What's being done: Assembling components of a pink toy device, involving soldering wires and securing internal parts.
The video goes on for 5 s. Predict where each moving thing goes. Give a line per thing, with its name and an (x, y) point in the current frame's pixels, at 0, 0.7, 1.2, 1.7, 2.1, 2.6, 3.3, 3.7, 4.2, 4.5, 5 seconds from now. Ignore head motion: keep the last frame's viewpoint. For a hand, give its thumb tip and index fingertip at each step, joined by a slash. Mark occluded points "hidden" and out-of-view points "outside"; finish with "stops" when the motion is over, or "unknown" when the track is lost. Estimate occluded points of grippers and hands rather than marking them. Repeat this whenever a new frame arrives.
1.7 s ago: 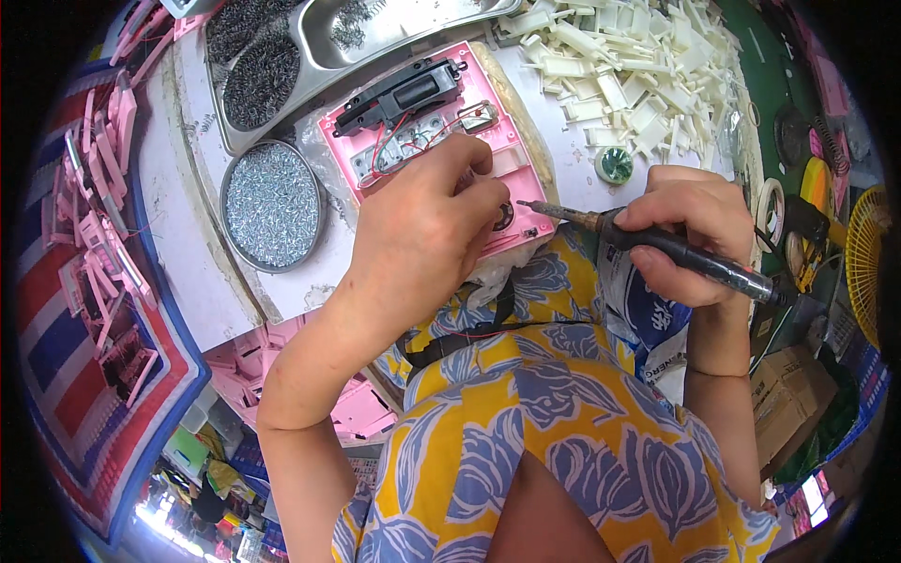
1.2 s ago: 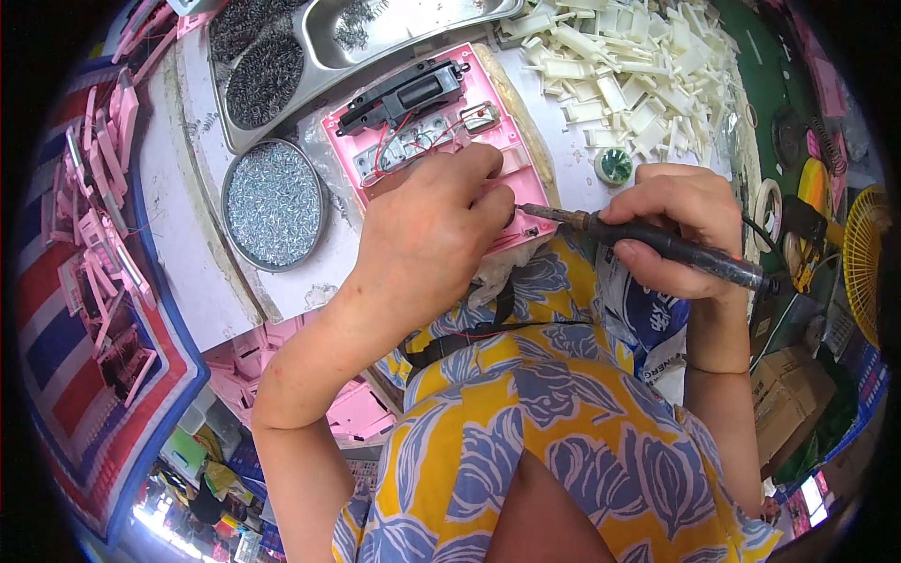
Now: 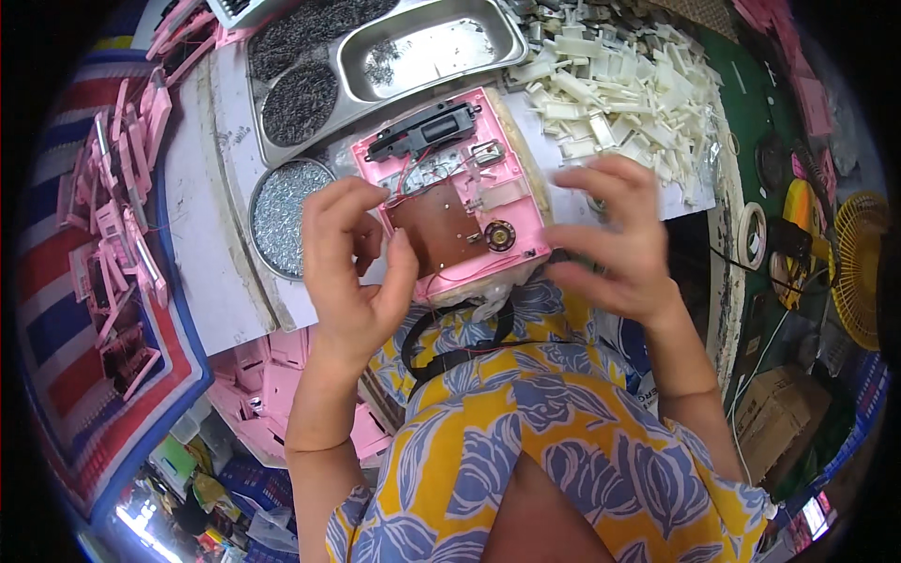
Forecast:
pink plastic back cover: hidden hidden hidden hidden hidden hidden hidden hidden hidden (488, 127) (460, 173)
left hand: (396, 232)/(381, 190) (470, 190)/(465, 165) (444, 195)/(446, 183) (441, 196)/(457, 175) (432, 199)/(453, 172) (414, 225)/(447, 185) (397, 262)/(429, 220) (476, 252)/(464, 166) (442, 267)/(473, 173) (421, 243)/(398, 97) (448, 235)/(368, 158)
right hand: (553, 268)/(557, 235) (512, 150)/(528, 148) (505, 148)/(523, 142) (509, 149)/(522, 140) (516, 141)/(526, 147) (541, 120)/(543, 117) outside unknown

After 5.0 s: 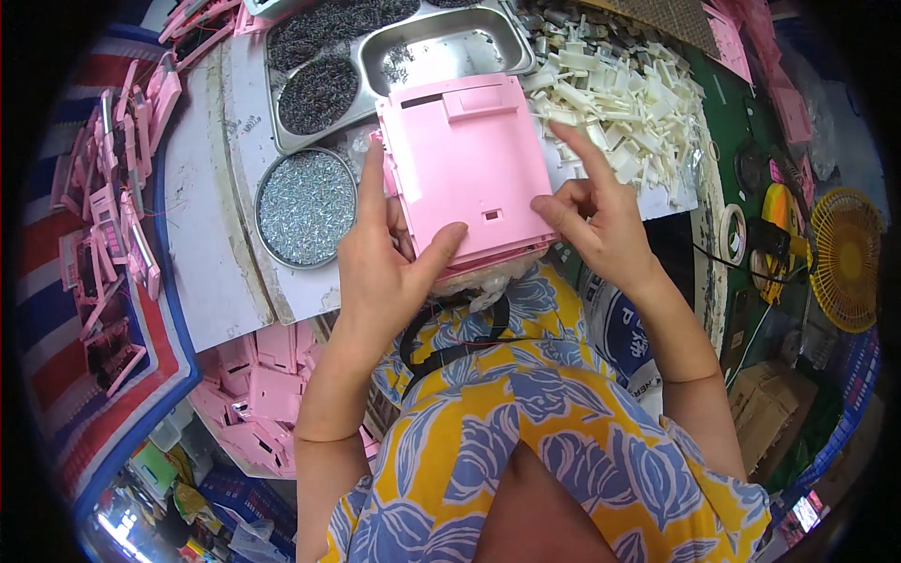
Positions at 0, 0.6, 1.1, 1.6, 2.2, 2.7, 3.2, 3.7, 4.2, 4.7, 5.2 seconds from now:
pink plastic back cover: (467, 169) (458, 188) stops
gray electric screwdriver: hidden hidden hidden (390, 7) (577, 100) (722, 197) (706, 305) (731, 216) (723, 212) (720, 219) (680, 116)
left hand: (453, 226)/(379, 152) (432, 253)/(385, 199) (328, 220)/(315, 208) (330, 190)/(324, 193) (442, 229)/(430, 216) (306, 191)/(300, 202) (295, 185)/(284, 189) (390, 210)/(381, 207) (498, 243)/(495, 237) (505, 247)/(497, 243) (485, 221)/(474, 221)
right hand: (537, 205)/(552, 128) (527, 223)/(506, 164) outside outside (424, 182)/(403, 104) (606, 222)/(601, 150) (549, 280)/(578, 253) (704, 283)/(681, 156) (654, 262)/(629, 152) (626, 246)/(616, 155) (539, 131)/(541, 84)

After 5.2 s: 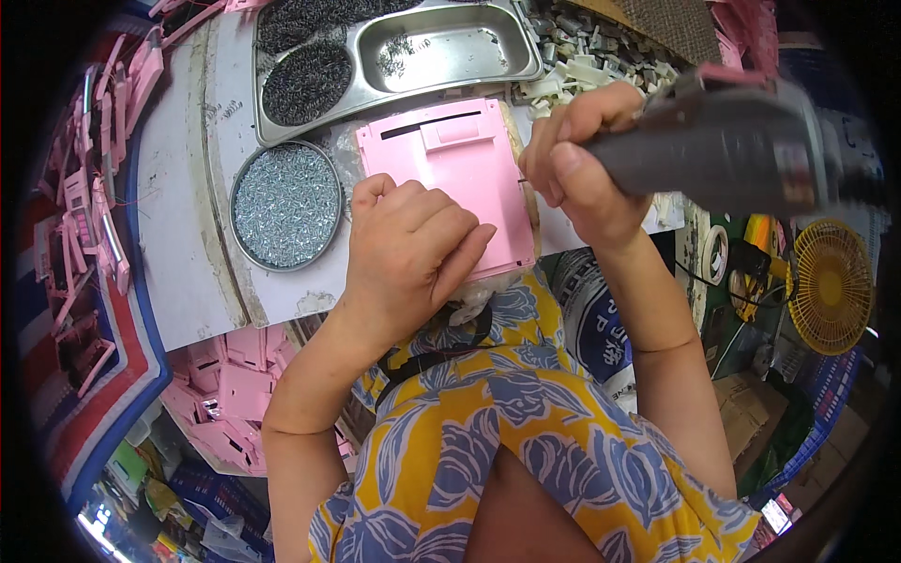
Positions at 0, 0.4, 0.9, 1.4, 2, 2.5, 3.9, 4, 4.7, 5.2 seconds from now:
pink plastic back cover: (450, 180) (450, 180) (450, 180) (450, 180) (450, 180) (450, 180) (450, 180) (450, 180) (450, 180) (488, 210)
gray electric screwdriver: (697, 152) (741, 155) (725, 148) (618, 18) (473, 42) outside (333, 97) (317, 105) (300, 405) (752, 298)
left hand: (478, 234)/(467, 233) (495, 230)/(486, 225) (494, 218)/(476, 216) (472, 208)/(454, 207) (407, 204)/(392, 193) (305, 191)/(291, 203) (375, 221)/(359, 220) (384, 226)/(370, 225) (312, 262)/(306, 212) (501, 124)/(487, 97)
right hand: (556, 152)/(562, 100) (645, 173)/(615, 76) (642, 158)/(617, 88) (503, 43)/(506, 16) (392, 113)/(381, 54) (319, 86)/(314, 64) (296, 180)/(290, 128) (293, 185)/(283, 127) (371, 341)/(392, 302) (825, 293)/(817, 219)

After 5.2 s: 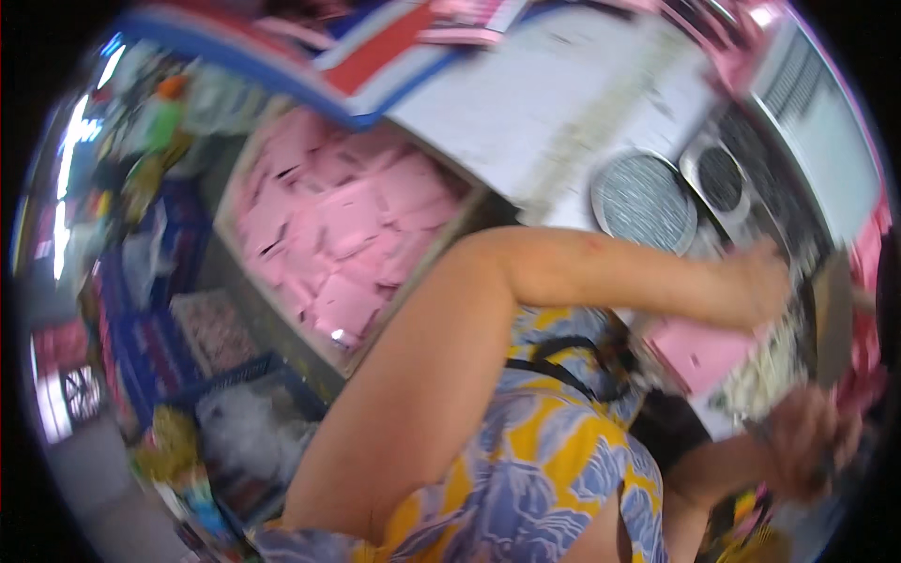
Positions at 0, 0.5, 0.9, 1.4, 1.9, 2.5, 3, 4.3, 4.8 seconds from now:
pink plastic back cover: (700, 345) (326, 209) hidden hidden hidden hidden hidden hidden hidden
gray electric screwdriver: (816, 448) (825, 430) (829, 409) (858, 321) hidden hidden hidden hidden hidden
pink toy housing with circuit board: hidden (458, 13) (458, 13) (458, 13) outside (700, 324) (692, 315) (703, 318) (703, 318)
left hand: (753, 321)/(759, 302) (293, 215)/(278, 216) (216, 179)/(211, 191) (355, 143)/(328, 163) outside (643, 344)/(679, 291) (635, 349)/(668, 323) (596, 369)/(609, 363) (625, 348)/(637, 341)
right hand: (821, 474)/(831, 450) (829, 456)/(839, 420) (823, 424)/(830, 387) (822, 343)/(859, 320) (766, 382)/(784, 357) (763, 327)/(728, 326) (702, 355)/(735, 325) (631, 351)/(646, 348) (825, 206)/(825, 205)

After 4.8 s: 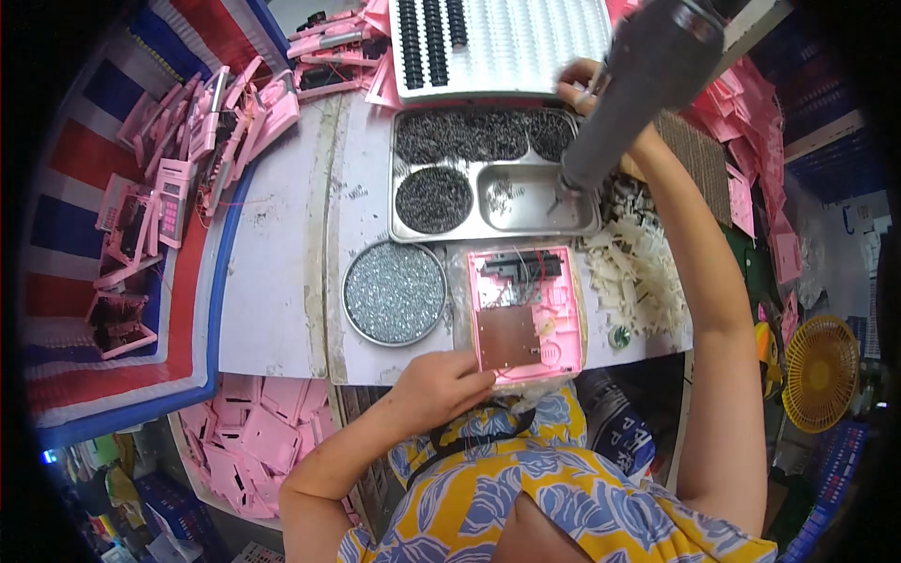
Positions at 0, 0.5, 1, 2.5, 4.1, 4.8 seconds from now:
small round speaker: hidden (465, 26) (558, 351) stops
white plastic latch: hidden hidden hidden (623, 244) (637, 337) (606, 306)
left hand: (486, 392)/(489, 381) (486, 395)/(488, 382) (483, 393)/(483, 381) (513, 192)/(513, 184) (538, 332)/(529, 329) (544, 330)/(534, 325)
right hand: (561, 85)/(562, 83) (470, 28)/(472, 26) (569, 356)/(571, 345) (628, 258)/(627, 243) (636, 355)/(619, 328) (609, 322)/(610, 299)

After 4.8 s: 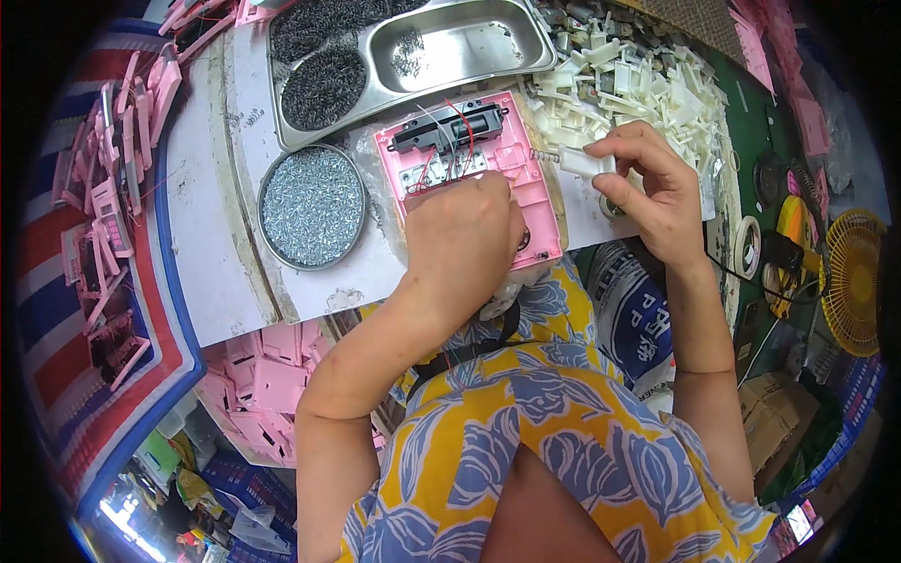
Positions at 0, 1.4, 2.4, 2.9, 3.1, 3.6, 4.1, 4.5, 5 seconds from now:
white plastic latch: (584, 163) (518, 197) stops
small silver motor: hidden hidden (604, 198) (674, 153) (701, 180) (620, 199) (631, 195) (547, 245) (535, 251)
left hand: (510, 205)/(495, 201) (500, 270)/(511, 202) (593, 201)/(580, 195) outside outside (609, 49)/(611, 36) (515, 276)/(514, 248) (520, 276)/(504, 218) (511, 276)/(507, 247)
right hand: (595, 185)/(592, 153) (552, 155)/(547, 131) (612, 209)/(616, 176) (692, 181)/(672, 122) (711, 204)/(693, 140) (633, 217)/(623, 179) (632, 219)/(623, 180) (550, 271)/(534, 211) (537, 275)/(538, 207)

